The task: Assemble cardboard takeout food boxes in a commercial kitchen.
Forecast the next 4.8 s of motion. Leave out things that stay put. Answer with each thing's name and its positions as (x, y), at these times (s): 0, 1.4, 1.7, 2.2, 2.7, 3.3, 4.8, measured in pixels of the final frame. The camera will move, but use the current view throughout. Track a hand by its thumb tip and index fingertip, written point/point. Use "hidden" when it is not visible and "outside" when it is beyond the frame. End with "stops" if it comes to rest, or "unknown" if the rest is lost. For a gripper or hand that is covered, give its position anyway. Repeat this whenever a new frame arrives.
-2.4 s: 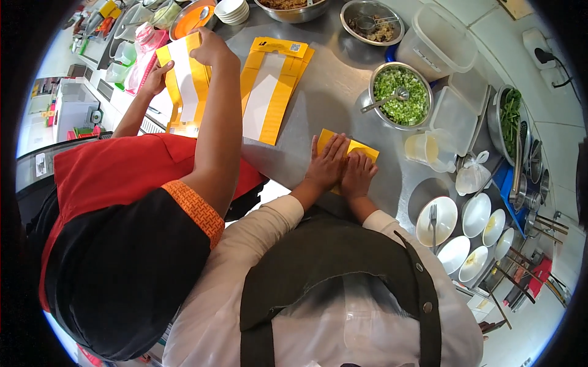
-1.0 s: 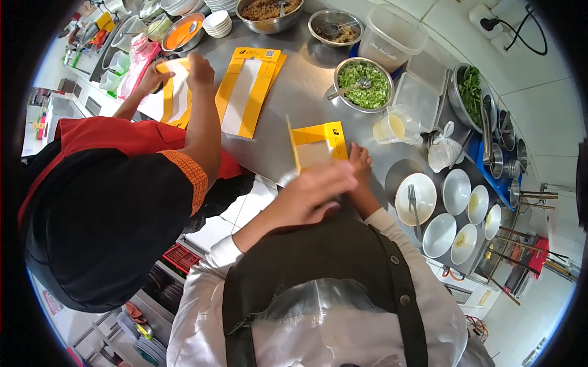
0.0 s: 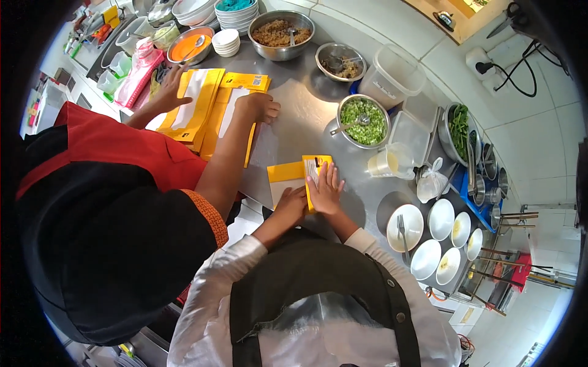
yellow cardboard takeout box: (300, 181) (301, 191) (304, 188) (307, 185) (291, 190) (301, 171) (313, 171)
left hand: (304, 206)/(310, 195) (324, 183)/(330, 162) (327, 182)/(333, 162) (339, 191)/(342, 170) (328, 169)/(323, 145) (314, 201)/(318, 182) (298, 203)/(296, 179)
right hand: (307, 180)/(327, 165) (335, 215)/(342, 196) (332, 217)/(336, 205) (336, 217)/(334, 209) (331, 207)/(334, 203) (334, 188)/(331, 196) (330, 195)/(331, 193)

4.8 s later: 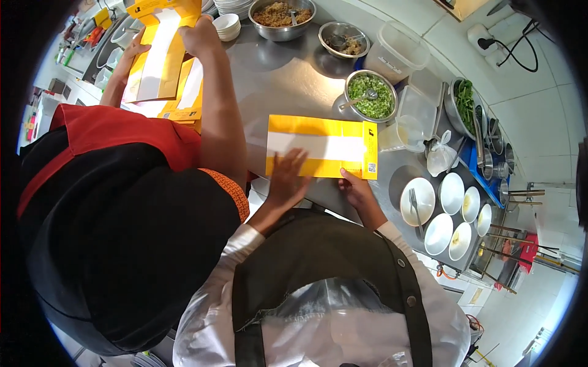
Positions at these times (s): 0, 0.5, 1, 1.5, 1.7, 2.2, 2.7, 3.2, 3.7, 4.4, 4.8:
yellow cardboard takeout box: (322, 147) (316, 142) (324, 148) (319, 161) (320, 164) (323, 173) (327, 176) (328, 176) (330, 181) (332, 168) (332, 168)
left hand: (309, 179)/(306, 155) (305, 158)/(305, 158) (308, 147)/(306, 140) (300, 128)/(300, 121) (300, 129)/(302, 122) (303, 133)/(306, 132) (312, 135)/(313, 125) (313, 145)/(315, 145) (335, 151)/(330, 146) (325, 134)/(320, 134) (321, 133)/(320, 131)
right hand: (340, 170)/(341, 169) (332, 180)/(328, 177) (350, 157)/(361, 138) (341, 143)/(339, 132) (341, 134)/(340, 123) (344, 140)/(344, 140) (352, 143)/(347, 138) (347, 158)/(345, 136) (348, 147)/(349, 148) (366, 135)/(360, 135) (368, 135)/(360, 135)

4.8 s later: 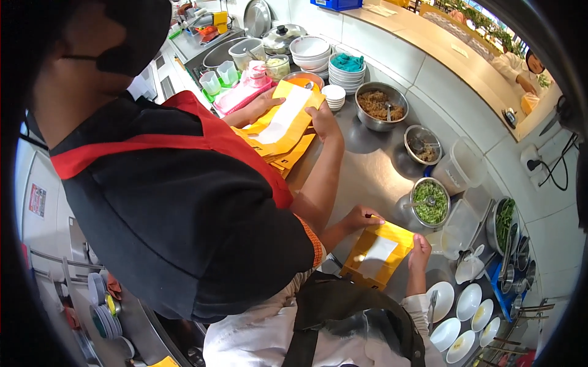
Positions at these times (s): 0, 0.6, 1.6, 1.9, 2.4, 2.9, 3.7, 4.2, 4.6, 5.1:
yellow cardboard takeout box: (379, 254) (375, 252) (384, 238) (381, 238) (396, 218) (388, 218) (386, 203) (389, 202) (387, 200) (377, 187)
left hand: (381, 223)/(381, 221) (379, 217)/(377, 222) (371, 226)/(381, 216) (367, 218)/(369, 219) (379, 220)/(376, 192) (366, 227)/(365, 202) (375, 213)/(367, 197) (381, 214)/(375, 197) (377, 214)/(373, 195) (371, 207)/(374, 182)
right hand: (416, 236)/(410, 234) (414, 238)/(407, 236) (421, 223)/(417, 220) (411, 225)/(424, 211) (436, 181)/(439, 184) (417, 175)/(428, 169) (396, 217)/(410, 211) (398, 216)/(413, 206) (397, 216)/(412, 204) (388, 210)/(399, 189)

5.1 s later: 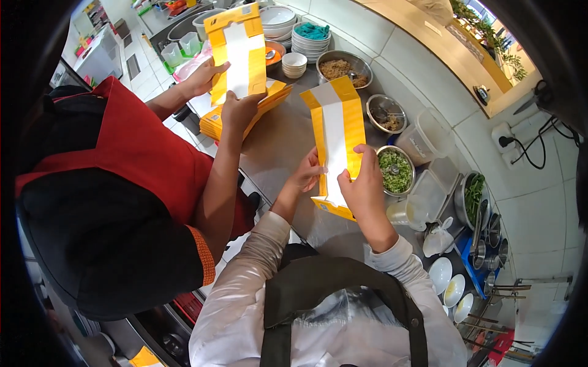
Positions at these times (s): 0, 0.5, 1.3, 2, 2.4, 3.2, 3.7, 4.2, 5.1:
yellow cardboard takeout box: (335, 149) (335, 143) (346, 155) (344, 157) (349, 172) (318, 184) (316, 186) (317, 183) (319, 182)
left hand: (329, 170)/(333, 146) (327, 165)/(331, 141) (334, 172)/(333, 152) (333, 164)/(331, 154) (340, 170)/(335, 166) (302, 217)/(301, 192) (298, 228)/(298, 221) (296, 226)/(288, 219) (287, 200)/(292, 185)
right hand: (347, 171)/(358, 149) (345, 167)/(356, 144) (358, 170)/(369, 154) (363, 168)/(377, 148) (367, 175)/(383, 155) (328, 227)/(334, 216) (326, 230)/(331, 220) (341, 217)/(345, 207) (335, 213)/(342, 193)

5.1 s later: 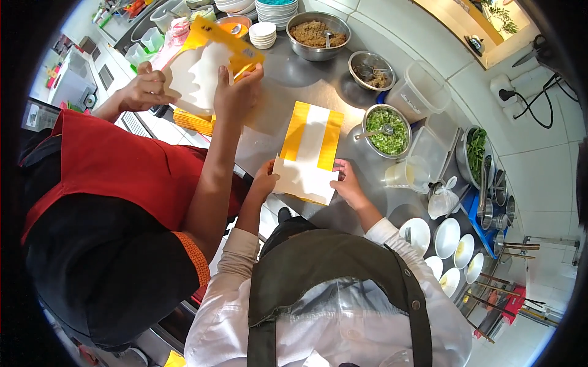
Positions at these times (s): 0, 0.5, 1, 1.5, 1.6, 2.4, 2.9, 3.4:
yellow cardboard takeout box: (309, 153) (304, 182) (306, 178) (317, 163) (315, 163) (314, 169) (316, 196) (314, 194)
left hand: (278, 177)/(281, 161) (267, 157)/(276, 152) (307, 171)/(298, 155) (303, 184)/(264, 169) (303, 180)/(272, 157) (296, 182)/(286, 161) (288, 190)/(285, 183) (296, 182)/(295, 173)
right hand: (330, 183)/(335, 161) (329, 186)/(330, 176) (333, 184)/(338, 169) (331, 173)/(335, 165) (330, 173)/(335, 162) (336, 175)/(340, 160) (335, 186)/(332, 179) (333, 181)/(330, 177)

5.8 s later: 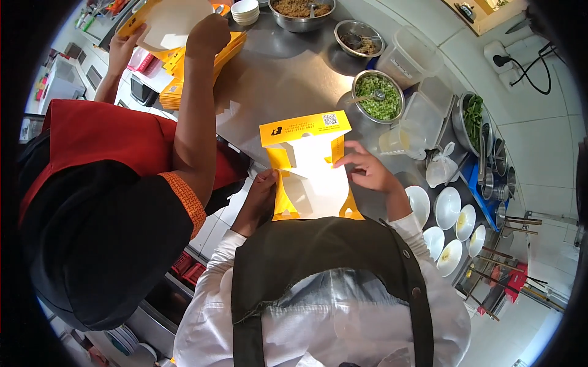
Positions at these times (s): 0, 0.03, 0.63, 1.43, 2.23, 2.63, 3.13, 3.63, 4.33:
yellow cardboard takeout box: (312, 172) (313, 172) (308, 187) (293, 160) (347, 163) (349, 158) (330, 147) (324, 177) (329, 185)
left hand: (277, 172)/(288, 171) (277, 172)/(289, 171) (266, 175)/(278, 176) (207, 26)/(204, 17) (295, 145)/(302, 134) (300, 148)/(305, 138) (277, 141)/(288, 141) (273, 166)/(285, 169) (278, 175)/(290, 173)
right hand: (352, 171)/(343, 160) (351, 174)/(341, 164) (354, 197)/(349, 189) (350, 162)/(343, 141) (371, 133)/(373, 118) (369, 133)/(368, 123) (371, 144)/(359, 139) (359, 180)/(351, 172) (366, 176)/(371, 168)

